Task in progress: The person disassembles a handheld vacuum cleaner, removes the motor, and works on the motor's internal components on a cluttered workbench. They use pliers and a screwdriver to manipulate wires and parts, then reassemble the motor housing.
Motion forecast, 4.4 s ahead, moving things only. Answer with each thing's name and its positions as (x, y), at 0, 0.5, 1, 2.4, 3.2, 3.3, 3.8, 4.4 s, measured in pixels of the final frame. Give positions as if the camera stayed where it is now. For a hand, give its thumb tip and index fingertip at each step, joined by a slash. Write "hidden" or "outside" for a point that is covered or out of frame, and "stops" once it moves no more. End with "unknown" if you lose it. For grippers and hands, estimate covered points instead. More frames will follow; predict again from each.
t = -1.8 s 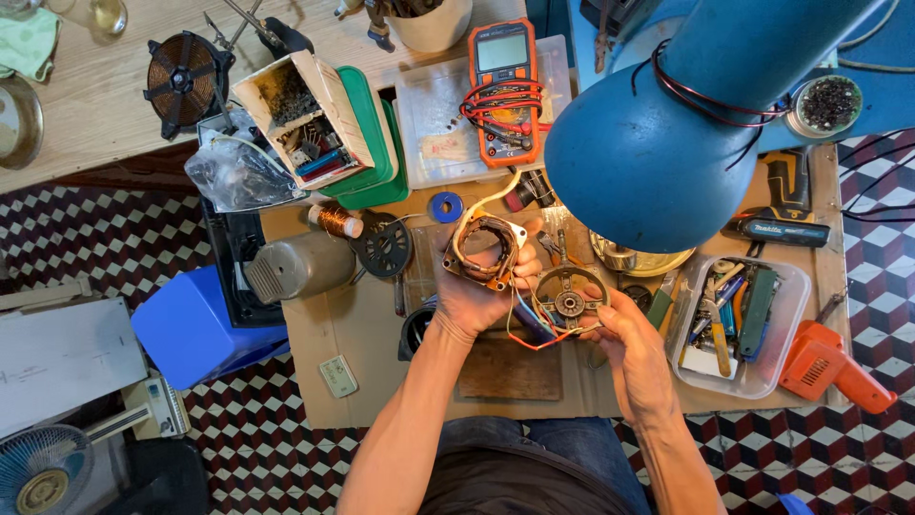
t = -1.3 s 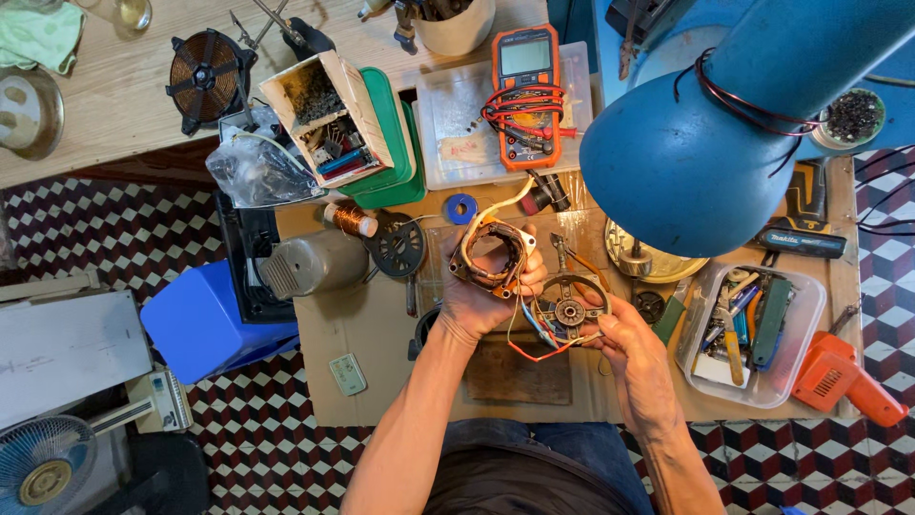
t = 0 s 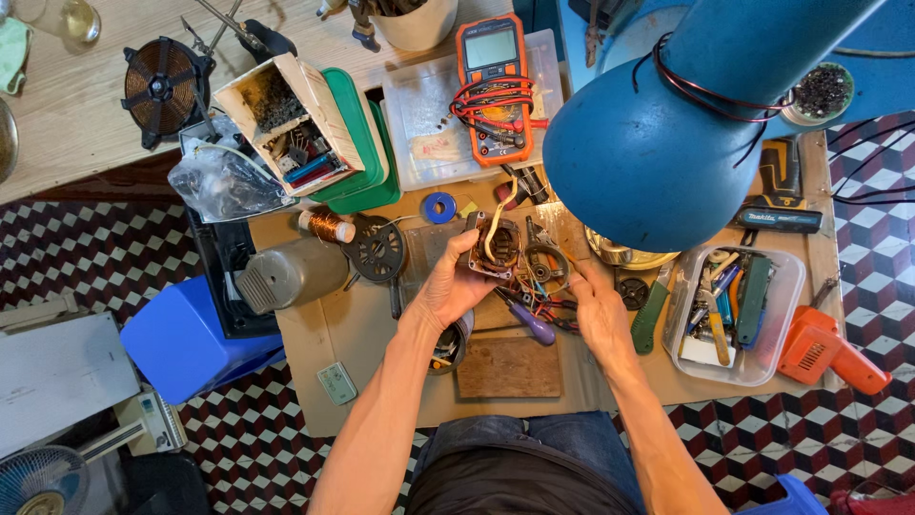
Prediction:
copper-wound motor stator with wires: (495, 245) (501, 251) (507, 254) (501, 257) (492, 256) (493, 255) (493, 256) (472, 260)
left hand: (472, 232)/(495, 224) (474, 229)/(519, 231) (484, 232)/(523, 233) (477, 230)/(517, 237) (467, 230)/(504, 234) (466, 230)/(502, 233) (459, 230)/(491, 238) (464, 263)/(469, 262)
right hand: (577, 274)/(577, 258) (555, 258)/(547, 245) (536, 258)/(540, 235) (536, 255)/(541, 231) (489, 307)/(532, 229) (486, 300)/(531, 225) (489, 296)/(530, 220) (498, 307)/(517, 234)

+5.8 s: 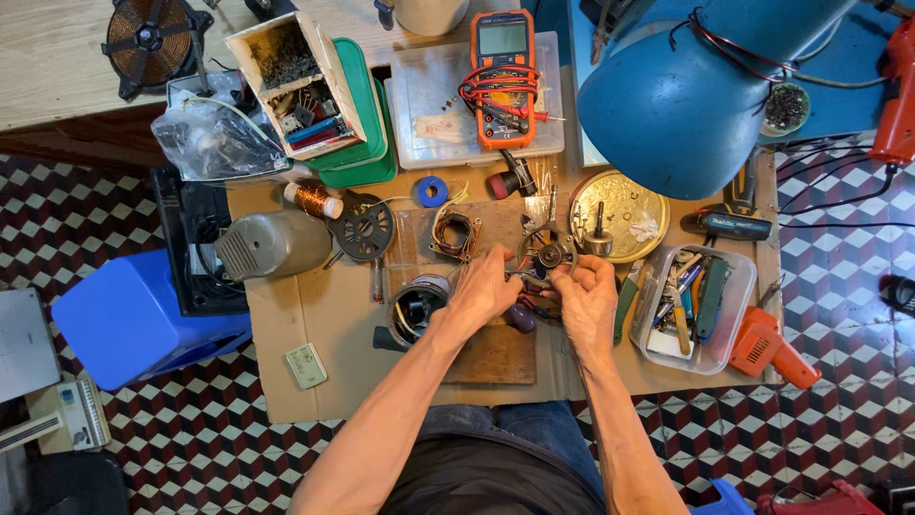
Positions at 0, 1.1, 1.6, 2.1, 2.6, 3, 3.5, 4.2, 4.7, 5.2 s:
round spoked metal motor end bracket: (548, 255) (534, 266) stops
left hand: (518, 274)/(510, 255) (509, 288)/(502, 280) (508, 274)/(509, 272) (506, 274)/(503, 273) (520, 286)/(512, 277) (519, 283)/(515, 276) (510, 287)/(507, 277) (512, 288)/(510, 275) (521, 279)/(515, 266) (517, 277)/(520, 266)
right hand: (558, 272)/(575, 258) (538, 279)/(557, 266) (537, 285)/(546, 272) (542, 287)/(554, 270) (541, 289)/(554, 270) (542, 285)/(553, 262) (543, 285)/(549, 273) (543, 284)/(554, 264) (542, 283)/(552, 262) (546, 273)/(545, 264)

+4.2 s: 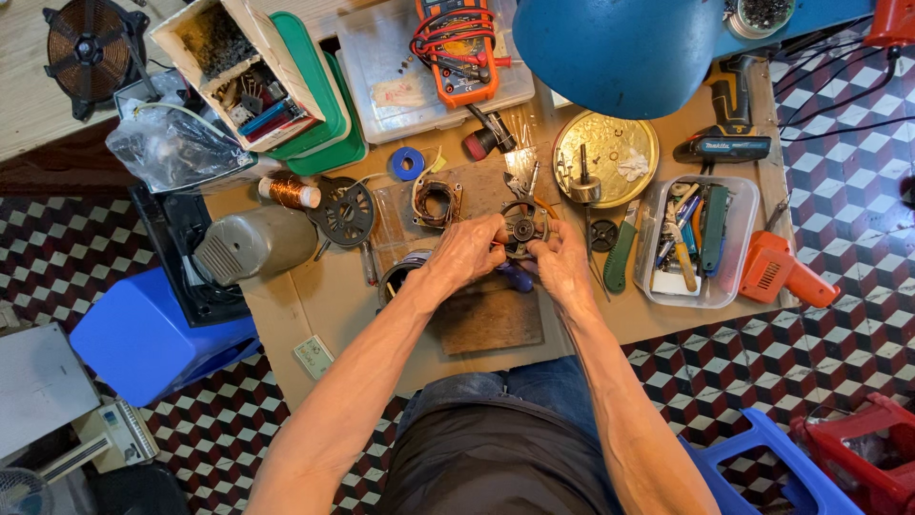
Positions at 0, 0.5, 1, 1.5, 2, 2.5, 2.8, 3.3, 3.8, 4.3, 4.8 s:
round spoked metal motor end bracket: (523, 229) (519, 227) (521, 226) (516, 227) (515, 227) (526, 212) (531, 212) (536, 219) (537, 225) (535, 230) (536, 234)
left hand: (499, 252)/(496, 238) (508, 241)/(500, 229) (503, 240)/(505, 228) (492, 234)/(504, 228) (491, 236)/(500, 232) (496, 212)/(504, 209) (501, 214)/(507, 185) (495, 230)/(509, 225) (493, 251)/(498, 245) (497, 255)/(501, 241) (506, 250)/(512, 246)
right hand: (530, 243)/(541, 222) (529, 243)/(539, 220) (532, 232)/(533, 222) (531, 237)/(534, 218) (534, 231)/(540, 214) (545, 213)/(542, 212) (539, 222)/(548, 216) (545, 233)/(554, 224) (549, 237)/(553, 234) (553, 236)/(553, 238) (542, 242)/(546, 243)

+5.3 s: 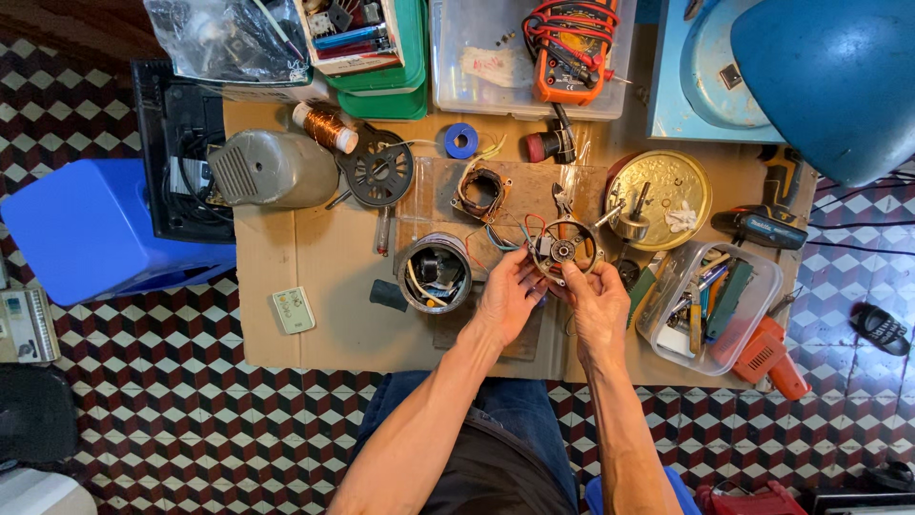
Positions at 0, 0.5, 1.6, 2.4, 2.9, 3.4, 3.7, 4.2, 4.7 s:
round spoked metal motor end bracket: (565, 249) (570, 257) (569, 258) (571, 261) (576, 266) (577, 265) (578, 263) (566, 268) (574, 260)
left hand: (521, 252)/(531, 254) (534, 255)/(543, 249) (540, 260)/(550, 258) (556, 255)/(559, 249) (572, 260)/(570, 260) (559, 249)/(563, 260) (559, 248)/(567, 257) (558, 236)/(572, 244) (549, 258)/(560, 264)
right hand: (569, 263)/(574, 264) (562, 271)/(576, 276) (558, 269)/(574, 252) (560, 277)/(585, 241) (564, 274)/(575, 263) (561, 277)/(572, 261) (557, 275)/(572, 265) (546, 285)/(585, 248) (558, 281)/(602, 239)

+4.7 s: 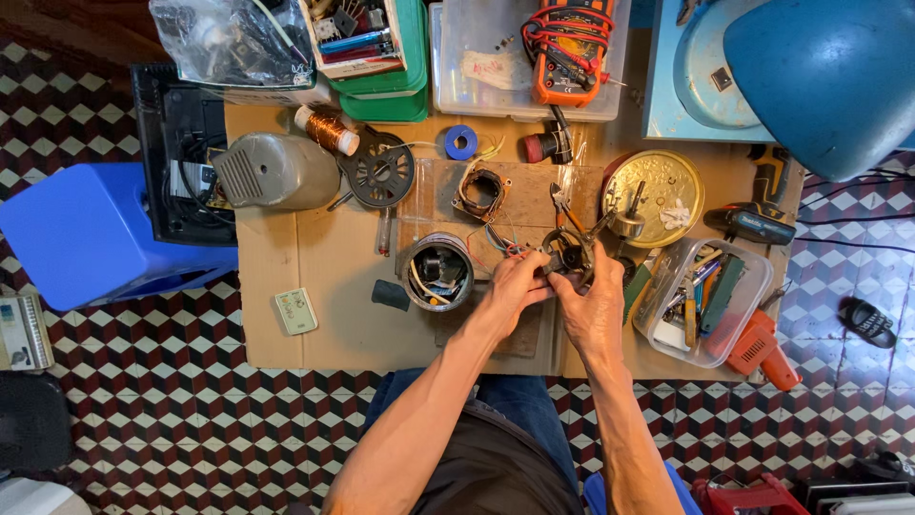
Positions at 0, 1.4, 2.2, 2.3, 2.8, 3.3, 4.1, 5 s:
round spoked metal motor end bracket: (568, 256) (626, 235) (656, 209) (665, 206) (677, 201) (673, 231) (739, 241) (641, 186)
left hand: (544, 255)/(554, 260) (571, 218)/(566, 204) (636, 226)/(639, 200) (639, 225)/(642, 199) (626, 207)/(618, 199) (643, 210)/(639, 189) (633, 167)/(616, 164) (626, 193)/(630, 172)
right hand: (553, 277)/(595, 236) (674, 227)/(636, 212) (709, 209)/(677, 179) (716, 204)/(684, 181) (740, 190)/(716, 175) (727, 215)/(703, 201) (791, 208)/(758, 202) (685, 176)/(666, 158)

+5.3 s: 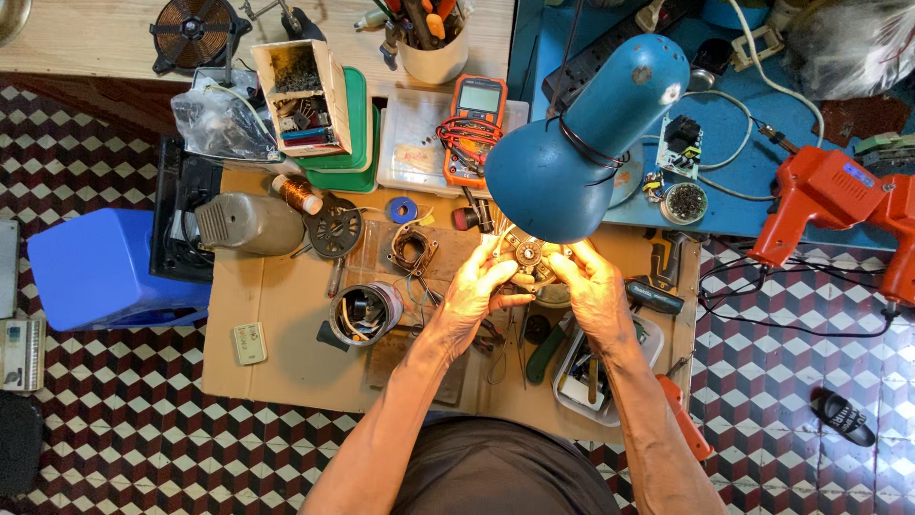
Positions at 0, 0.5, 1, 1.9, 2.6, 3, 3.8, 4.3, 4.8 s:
round spoked metal motor end bracket: (528, 255) (527, 251) (525, 254) (522, 253) (520, 254) (520, 254) (518, 258) (507, 259) (415, 274)
left hand: (512, 262)/(517, 232) (510, 263)/(515, 231) (511, 267)/(521, 240) (509, 268)/(519, 243) (511, 274)/(512, 239) (510, 274)/(512, 241) (501, 275)/(516, 255) (498, 272)/(510, 250) (416, 289)/(418, 273)
right hand: (553, 259)/(548, 233) (552, 255)/(549, 231) (552, 256)/(550, 229) (549, 245)/(542, 229) (554, 245)/(540, 233) (554, 246)/(543, 230) (542, 252)/(537, 234) (534, 266)/(533, 240) (622, 305)/(626, 275)

